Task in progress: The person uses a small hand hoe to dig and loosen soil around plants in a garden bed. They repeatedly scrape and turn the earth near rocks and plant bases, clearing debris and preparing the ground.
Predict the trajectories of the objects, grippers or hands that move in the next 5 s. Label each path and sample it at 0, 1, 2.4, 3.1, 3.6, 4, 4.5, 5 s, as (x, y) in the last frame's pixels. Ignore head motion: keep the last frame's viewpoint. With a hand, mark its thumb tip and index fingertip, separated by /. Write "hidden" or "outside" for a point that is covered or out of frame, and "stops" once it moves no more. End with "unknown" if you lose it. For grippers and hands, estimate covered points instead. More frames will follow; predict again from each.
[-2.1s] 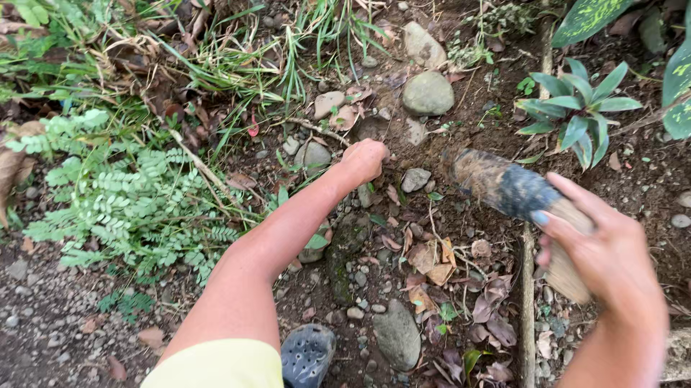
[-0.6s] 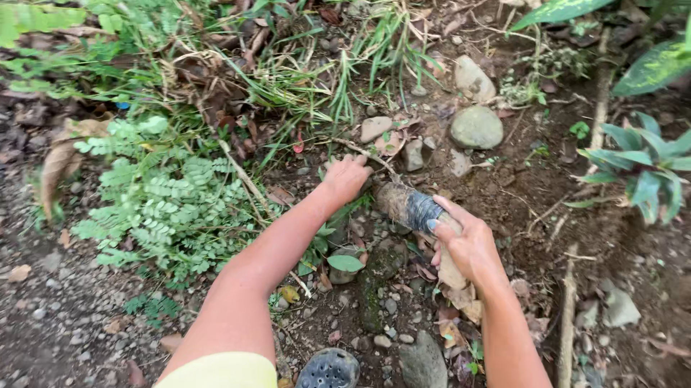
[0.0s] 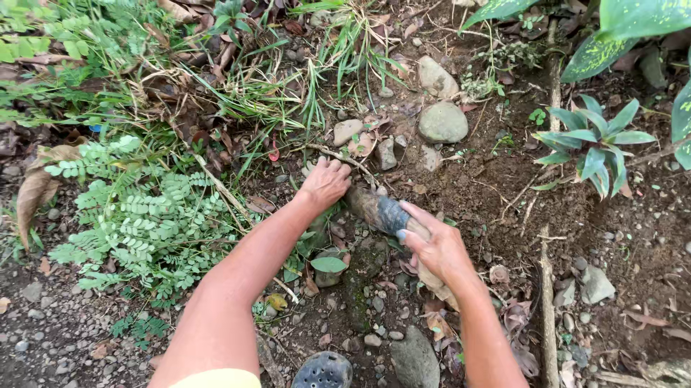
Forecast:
hand hoe with taped wooden handle: (393, 219) (404, 223) (417, 214) (493, 211) (516, 210) (534, 199) (543, 208) (573, 238)
small dark gray rounded stone: (329, 172) (341, 185) (344, 186) (423, 156) (453, 160) (460, 158) (465, 153) (467, 158)
left hand: (337, 190)/(339, 183) (340, 183)/(341, 184) (338, 194)/(332, 176) (427, 167)/(410, 152) (450, 166)/(444, 146) (457, 165)/(453, 147) (447, 179)/(464, 140) (472, 190)/(500, 166)
right hand: (406, 239)/(407, 205) (416, 239)/(417, 208) (429, 237)/(434, 201) (500, 231)/(515, 198) (525, 234)/(539, 199) (552, 216)/(550, 185) (555, 232)/(569, 201) (575, 252)/(585, 225)

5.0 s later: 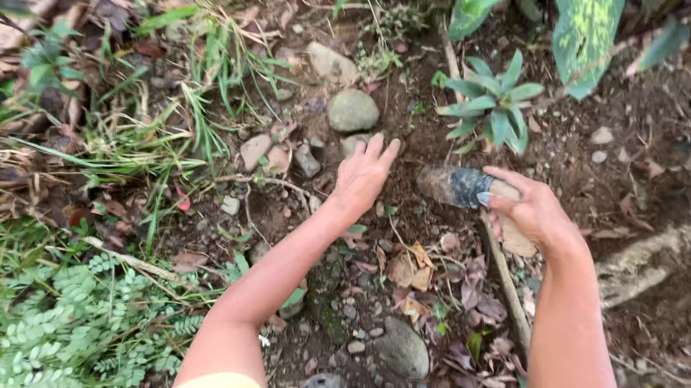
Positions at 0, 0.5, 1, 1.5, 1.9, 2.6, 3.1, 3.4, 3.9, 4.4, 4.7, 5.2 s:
hand hoe with taped wooden handle: (472, 189) (471, 217) (410, 222) (404, 187) (402, 194) (409, 199) (419, 194) (412, 189) (411, 187) (473, 213) (508, 226) (495, 249)
small dark gray rounded stone: (357, 145) (352, 147) (333, 155) (325, 137) (319, 140) (339, 158) (334, 167) stops
large round gray-green stone: (352, 111) (352, 111) (352, 111) (352, 111) (352, 111) (352, 111) (339, 98) (343, 96) (346, 119) (331, 136) stops
left hand: (376, 170)/(390, 139) (340, 159)/(345, 143) (334, 171)/(320, 129) (333, 148)/(316, 136) (326, 140)/(304, 129) (339, 182)/(336, 154) (344, 115)/(329, 83) (344, 126)/(342, 80) (325, 132)/(362, 115) (373, 159)/(398, 137) (389, 193)/(402, 160) (400, 234)/(411, 208)
right hand: (478, 203)/(478, 172) (496, 234)/(493, 203) (427, 235)/(429, 215) (419, 211)/(429, 176) (421, 205)/(424, 183) (419, 218)/(421, 180) (428, 214)/(432, 179) (423, 211)/(426, 174) (422, 208)/(424, 173) (485, 228)/(486, 191) (531, 247)/(526, 209) (515, 263)/(505, 236)

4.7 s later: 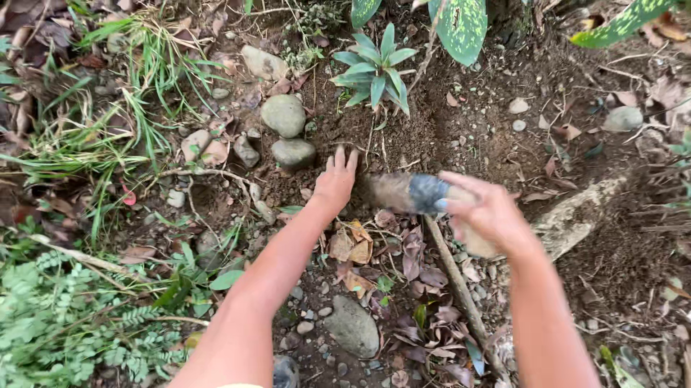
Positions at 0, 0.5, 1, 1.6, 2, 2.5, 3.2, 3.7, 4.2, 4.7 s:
hand hoe with taped wooden handle: (428, 194) (429, 222) (415, 227) (382, 239) (361, 231) (347, 232) (368, 241) (375, 258) (355, 266) (306, 250)
left hand: (342, 182)/(351, 150) (352, 219)/(359, 193) (326, 227)/(333, 207) (288, 230)/(291, 217) (295, 234)/(282, 203) (266, 235)/(269, 228) (284, 240)/(284, 234) (291, 271)/(288, 262) (281, 270)/(285, 263) (206, 238)/(197, 219)
right hand: (445, 211)/(445, 178) (445, 233)/(441, 210) (425, 235)/(414, 204) (390, 249)/(379, 215) (376, 245)/(368, 209) (364, 241)/(356, 205) (379, 253)/(365, 221) (394, 261)/(368, 236) (383, 266)/(356, 243) (325, 252)/(309, 227)

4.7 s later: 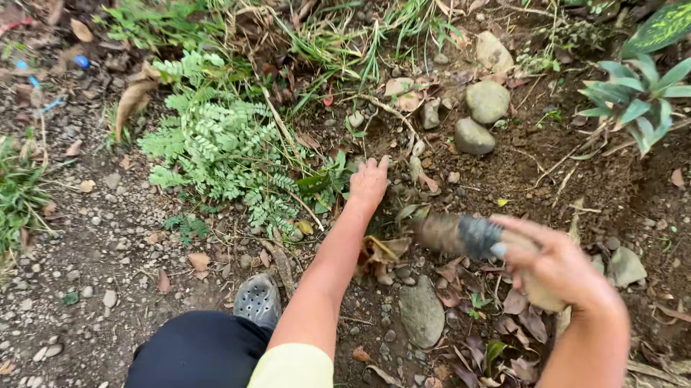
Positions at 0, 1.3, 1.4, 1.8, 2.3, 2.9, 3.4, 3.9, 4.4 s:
hand hoe with taped wooden handle: (478, 238) (434, 172) (439, 175) (432, 179) (413, 169) (407, 166) (447, 205) (463, 201) (425, 203)
mottled mossy gray stone: (362, 226) (362, 226) (362, 226) (362, 226) (360, 185) (356, 188) (361, 208) (361, 208) (348, 207)
broad-leaved green weed: (329, 180) (358, 196) (356, 204) (357, 226) hidden hidden (361, 255) (352, 286) (352, 286)
left hand: (378, 176)/(383, 158) (364, 171)/(362, 172) (372, 172)/(359, 177) (380, 181)/(356, 181) (359, 173)/(357, 174) (363, 179)/(351, 177) (410, 248)/(406, 245) (343, 183)/(347, 169) (357, 192)/(345, 170)
right hand: (500, 252)/(495, 223) (440, 179)/(445, 156) (452, 179)/(454, 159) (439, 191)/(444, 166) (418, 177)/(422, 150) (412, 177)/(410, 150) (472, 205)/(464, 179) (476, 211)/(473, 183) (439, 211)/(427, 185)

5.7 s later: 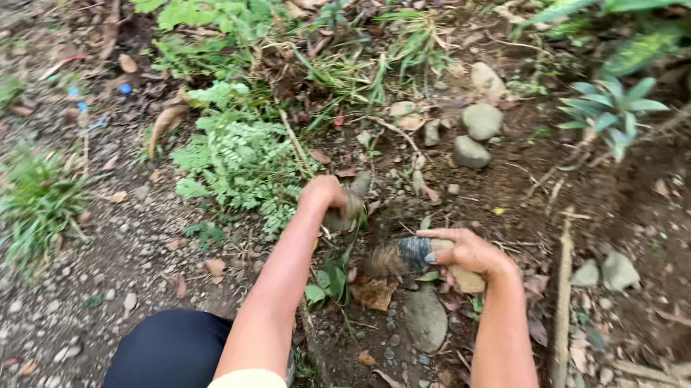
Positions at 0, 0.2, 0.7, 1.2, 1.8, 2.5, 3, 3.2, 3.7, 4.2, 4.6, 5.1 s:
hand hoe with taped wooden handle: (416, 255) (484, 242) (558, 249) (553, 248) (449, 195) (439, 192) (433, 189) (434, 182) (362, 187) (422, 172) (433, 202) (438, 207)
mottled mossy gray stone: (342, 211) (402, 190) (495, 190) (486, 197) (467, 172) stops
dirty oblong gray-green stone: (361, 183) (361, 183) (361, 183) (361, 183) (361, 183) (368, 177) (374, 171) (371, 168) (365, 168) (365, 168) (371, 172) (373, 175)
left hand: (342, 213)/(332, 198) (392, 191)/(373, 187) (479, 198)/(460, 194) (476, 207)/(454, 200) (393, 192)/(392, 179) (376, 186)/(380, 184) (377, 172)/(370, 162) (373, 169)/(373, 164) (304, 183)/(306, 180) (368, 198)/(365, 171) (369, 200)/(369, 178) (367, 198)/(368, 186)
right hand: (437, 259)/(419, 232) (500, 255)/(492, 225) (559, 265)/(570, 235) (559, 264)/(565, 233) (451, 209)/(465, 181) (448, 213)/(454, 183) (441, 202)/(443, 177) (444, 194)/(446, 169) (366, 195)/(370, 170) (427, 172)/(428, 156) (444, 206)/(441, 188) (454, 211)/(451, 193)

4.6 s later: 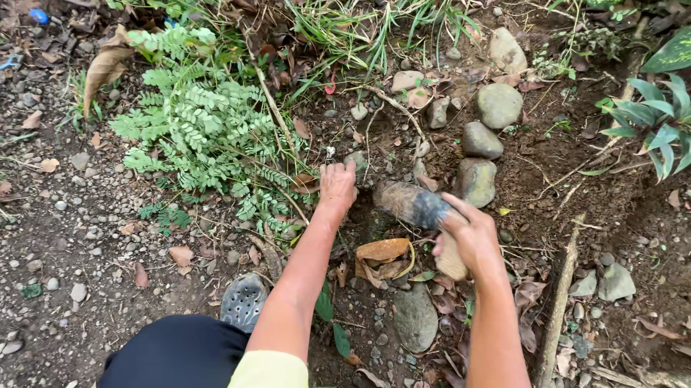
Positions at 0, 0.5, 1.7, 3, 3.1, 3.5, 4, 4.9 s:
hand hoe with taped wooden handle: (430, 210) (435, 214) (417, 220) (424, 232) (426, 230) (442, 237) (439, 226) (409, 170)
dirty oblong gray-green stone: (355, 164) (357, 167) (351, 168) (355, 183) (355, 177) (363, 169) (354, 165) (358, 162)
left hand: (350, 187)/(350, 162) (347, 185)/(349, 170) (341, 184)/(345, 160) (351, 202)/(355, 163) (347, 198)/(356, 162) (353, 190)/(363, 157) (338, 180)/(338, 154) (353, 156)/(350, 161)
right hand: (444, 218)/(439, 192) (454, 222)/(451, 198) (433, 230)/(431, 209) (441, 247)/(437, 221) (443, 250)/(441, 223) (465, 255)/(462, 228) (454, 239)/(454, 214) (406, 206)/(435, 162)

